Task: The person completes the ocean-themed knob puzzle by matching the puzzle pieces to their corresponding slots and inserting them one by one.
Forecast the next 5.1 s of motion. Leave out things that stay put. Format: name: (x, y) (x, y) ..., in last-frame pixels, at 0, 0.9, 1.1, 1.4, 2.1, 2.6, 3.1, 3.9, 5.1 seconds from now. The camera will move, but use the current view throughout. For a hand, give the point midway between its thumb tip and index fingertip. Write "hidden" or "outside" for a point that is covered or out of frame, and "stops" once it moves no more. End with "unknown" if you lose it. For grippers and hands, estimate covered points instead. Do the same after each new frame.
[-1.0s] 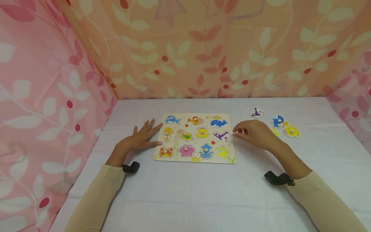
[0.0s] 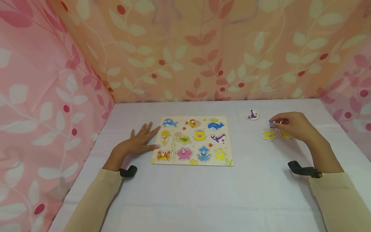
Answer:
right hand: (271, 124) (285, 133) (287, 134) (287, 134) (285, 136) stops

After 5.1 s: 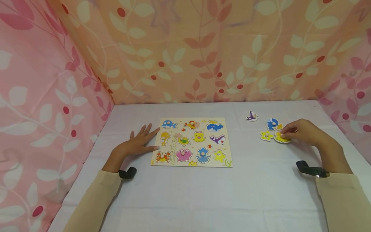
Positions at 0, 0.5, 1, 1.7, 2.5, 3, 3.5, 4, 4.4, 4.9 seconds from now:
yellow octopus puzzle piece: (282, 137) (283, 134) (277, 131) (256, 129) (239, 137) (227, 139) (219, 139) (210, 140) (206, 138) (201, 136)
right hand: (281, 137) (283, 135) (276, 131) (256, 129) (238, 137) (228, 140) (218, 140) (210, 140) (205, 139) (199, 136)

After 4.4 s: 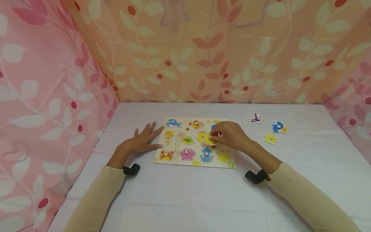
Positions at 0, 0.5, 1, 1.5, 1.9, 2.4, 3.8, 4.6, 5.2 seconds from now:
yellow octopus puzzle piece: (210, 139) (205, 136) stops
right hand: (209, 139) (204, 136) (202, 136) (200, 136) (200, 137) (200, 137) (227, 138) (259, 138) (271, 139)

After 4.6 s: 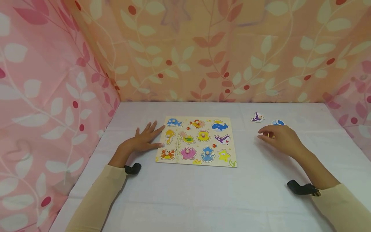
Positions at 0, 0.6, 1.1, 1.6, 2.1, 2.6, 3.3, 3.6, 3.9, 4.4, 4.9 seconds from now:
yellow starfish puzzle piece: (272, 137) (272, 137) (271, 137) (271, 137) (270, 138) (268, 139) (269, 139) (269, 139) (265, 139) (253, 145) (240, 151)
right hand: (260, 137) (272, 138) (274, 139) (274, 139) (273, 140) (271, 140) (270, 140) (271, 140) (268, 142) (254, 148) (241, 153)

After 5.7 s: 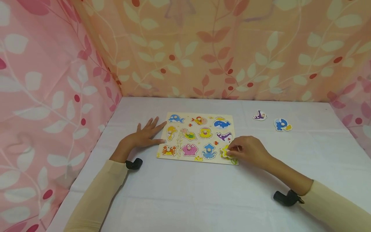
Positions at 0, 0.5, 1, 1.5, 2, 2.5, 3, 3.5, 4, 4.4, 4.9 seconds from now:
right hand: (227, 154) (225, 154) (224, 155) (224, 155) (224, 155) (233, 144) (255, 124) (274, 119) (283, 119) (285, 125) (284, 126)

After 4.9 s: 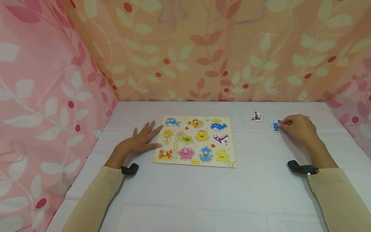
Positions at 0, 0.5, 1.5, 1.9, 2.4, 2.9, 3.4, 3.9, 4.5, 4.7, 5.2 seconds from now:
blue whale puzzle piece: (278, 126) (275, 128) (275, 128) (272, 125) (265, 124) (255, 126) (247, 127) (235, 124) (224, 124) (220, 124) (217, 124)
right hand: (281, 126) (277, 127) (278, 128) (275, 125) (266, 124) (257, 127) (249, 128) (238, 126) (225, 124) (222, 124) (218, 125)

